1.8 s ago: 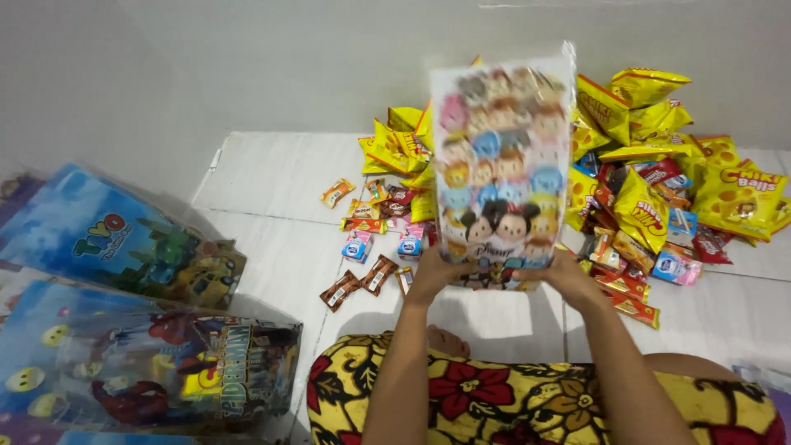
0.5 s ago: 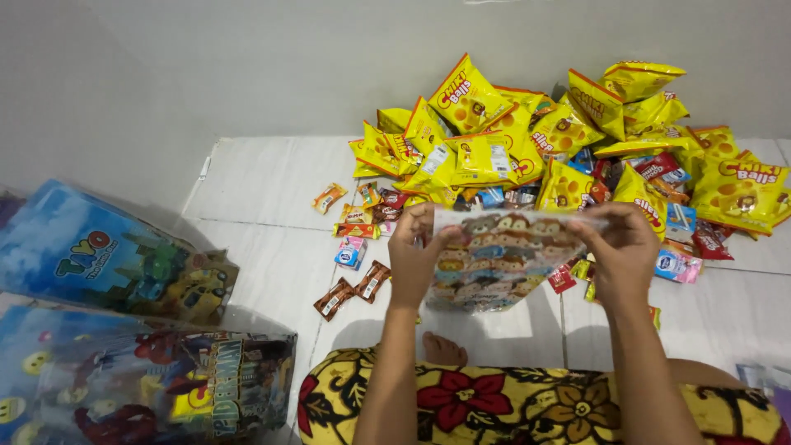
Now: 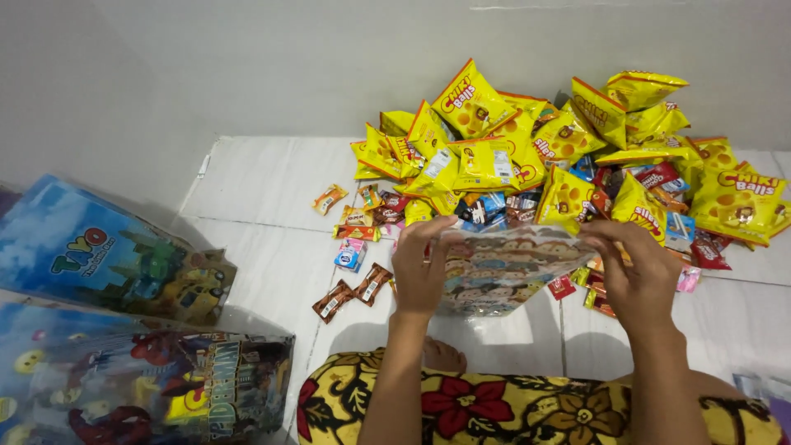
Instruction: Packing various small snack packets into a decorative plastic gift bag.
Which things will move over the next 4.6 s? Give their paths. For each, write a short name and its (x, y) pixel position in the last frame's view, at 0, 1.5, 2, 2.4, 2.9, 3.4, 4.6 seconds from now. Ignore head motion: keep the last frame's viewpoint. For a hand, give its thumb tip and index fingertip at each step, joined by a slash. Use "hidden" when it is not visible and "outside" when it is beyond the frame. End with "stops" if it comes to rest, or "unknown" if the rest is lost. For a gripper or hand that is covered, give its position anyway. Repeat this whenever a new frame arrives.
Disney Tsum Tsum gift bag: (501, 268) (503, 276) (504, 252) (502, 254) (494, 242) (495, 286) (487, 273)
yellow Chiki Balls packet: (564, 198) (564, 198) (558, 187) (548, 184) (633, 108) (554, 213) hidden
left hand: (444, 235)/(452, 220) (464, 243)/(462, 243) (463, 273)/(471, 279) (387, 278)/(368, 281) (444, 225)/(454, 229) (474, 281)/(463, 248) (415, 236)/(420, 237)
right hand: (589, 236)/(590, 227) (562, 223)/(553, 227) (546, 191)/(575, 181) (548, 196)/(574, 213) (634, 137)/(645, 117) (591, 234)/(572, 182) (533, 292)/(548, 249)

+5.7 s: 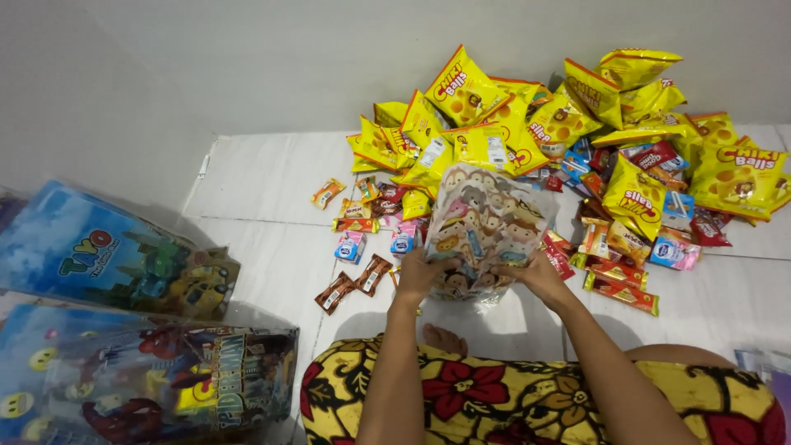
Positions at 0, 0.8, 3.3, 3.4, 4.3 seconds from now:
Disney Tsum Tsum gift bag: (484, 235) (324, 196) (146, 260) (144, 260) (212, 271)
left hand: (462, 262)/(452, 250) (286, 218)/(285, 249) (186, 267)/(151, 261) (186, 267)/(153, 255) (494, 356)/(508, 333)

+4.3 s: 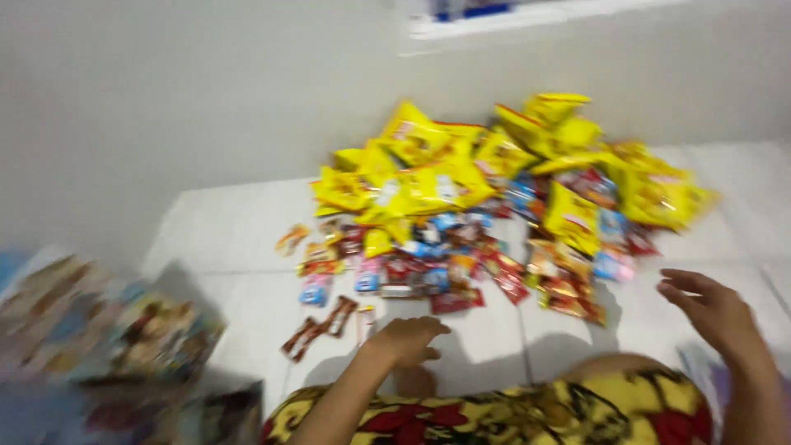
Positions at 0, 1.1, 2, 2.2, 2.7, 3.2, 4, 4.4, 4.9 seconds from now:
pink and purple Kuromi gift bag: hidden (750, 416) (671, 341) (684, 331) (679, 346) (687, 344) (530, 163) (410, 222) (404, 234)
stack of flat printed gift bags: (711, 383) (735, 413) (681, 335) (698, 318) (651, 310) stops
left hand: (435, 355)/(447, 330) (409, 337)/(421, 325) (410, 336)/(423, 323) (411, 337)/(424, 322) (417, 334)/(427, 316) (407, 334)/(423, 316) (397, 287)/(401, 274) (313, 235)/(349, 243) (384, 303)/(378, 296)
right hand: (659, 290)/(661, 280) (779, 377)/outside (731, 363)/(772, 395) (681, 318)/(726, 335) (607, 301)/(602, 301) (613, 298)/(606, 294) (511, 216)/(501, 200) (426, 286)/(417, 278) (463, 293)/(454, 287)

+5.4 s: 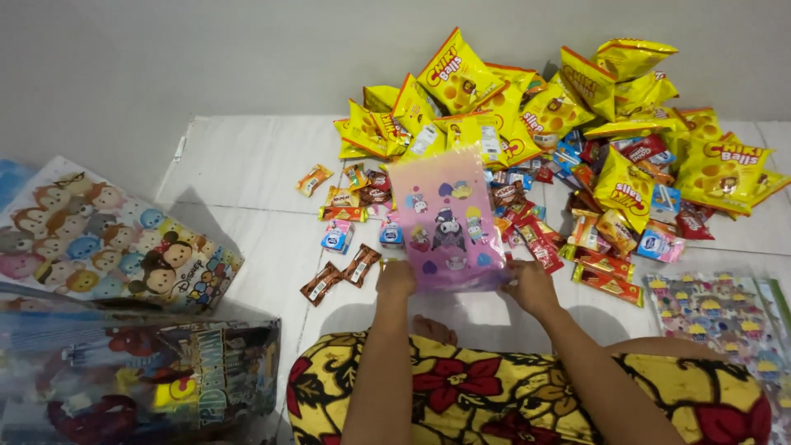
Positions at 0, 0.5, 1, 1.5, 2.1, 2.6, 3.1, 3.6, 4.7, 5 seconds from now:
small pink and blue milk carton: (660, 245) (660, 245) (660, 245) (660, 245) (652, 243) (666, 240) (495, 212) (453, 257) (471, 278) (471, 278)
left hand: (412, 278)/(412, 272) (430, 274)/(437, 275) (431, 274)/(430, 275) (423, 284)/(425, 285) (419, 283)/(417, 287) (409, 280)/(420, 277) (415, 266)/(417, 269) (424, 289)/(425, 273) (422, 279)/(430, 270) (427, 286)/(433, 264)
right hand: (500, 289)/(503, 271) (495, 286)/(495, 280) (488, 285)/(498, 274) (489, 283)/(501, 274) (640, 249)/(662, 231) (661, 242)/(690, 230) (505, 229)/(509, 196) (455, 275)/(451, 246) (511, 257)/(512, 247) (522, 277)/(521, 265)

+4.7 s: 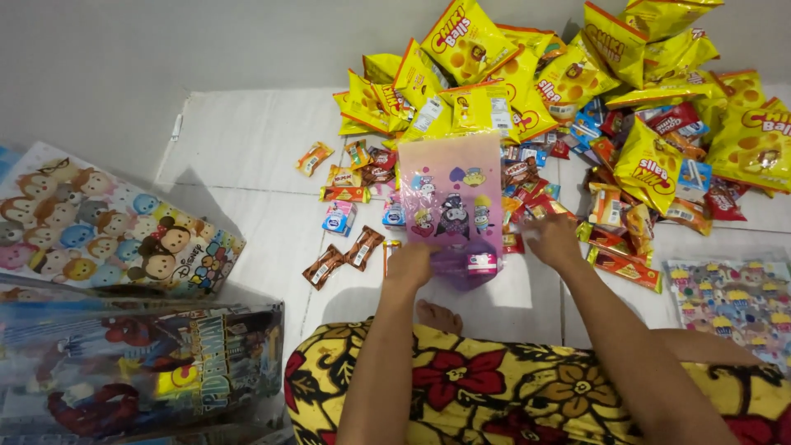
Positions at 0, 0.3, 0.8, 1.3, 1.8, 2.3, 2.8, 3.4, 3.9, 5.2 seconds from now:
dark red snack packet: (543, 231) (541, 231) (547, 197) (459, 250) (453, 243) stops
long red-orange wafer bar: (624, 271) (624, 271) (624, 271) (624, 271) (624, 271) (615, 263) (549, 273) (477, 216) (436, 244) (436, 234)
left hand: (426, 263)/(435, 253) (431, 270)/(438, 247) (431, 263)/(440, 242) (427, 259)/(438, 239) (432, 262)/(437, 242) (425, 260)/(437, 246) (425, 262)/(436, 246) (431, 264)/(433, 243) (427, 250)/(432, 243) (421, 242)/(427, 231)
right hand: (521, 238)/(522, 227) (532, 258)/(531, 246) (542, 210)/(553, 193) (460, 251)/(457, 237) (505, 222)/(500, 215) (539, 252)/(577, 243) (530, 264)/(541, 253) (498, 193)/(498, 198) (442, 244)/(430, 238) (541, 184)/(548, 176)

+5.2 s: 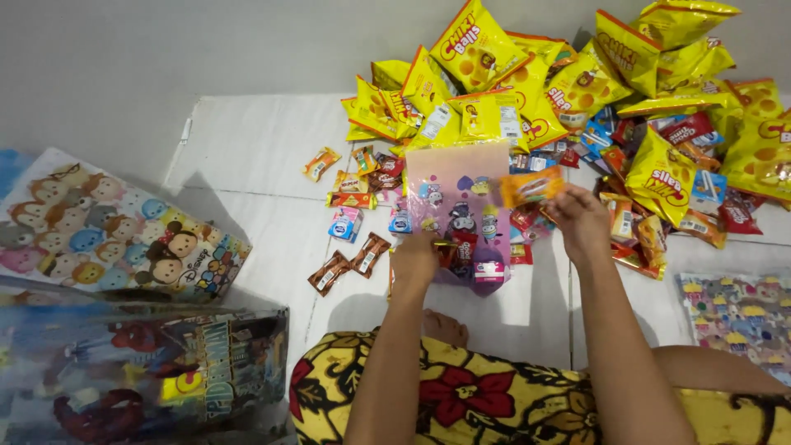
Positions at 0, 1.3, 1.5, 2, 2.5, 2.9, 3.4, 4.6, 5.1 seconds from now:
orange snack packet: (531, 187) (456, 267) stops
small pink candy packet: (539, 229) (541, 232) (542, 233) (527, 211) (457, 249) hidden hidden hidden hidden
small brown snack packet: hidden hidden hidden hidden hidden hidden (513, 192) (446, 248) (454, 243)
right hand: (556, 197)/(562, 188) (516, 221)/(518, 214) (535, 257)/(533, 241) (529, 210)/(533, 216) (460, 257)/(463, 250) (473, 220)/(473, 218) (511, 203)/(503, 192) (444, 256)/(442, 246) (513, 267)/(508, 254)

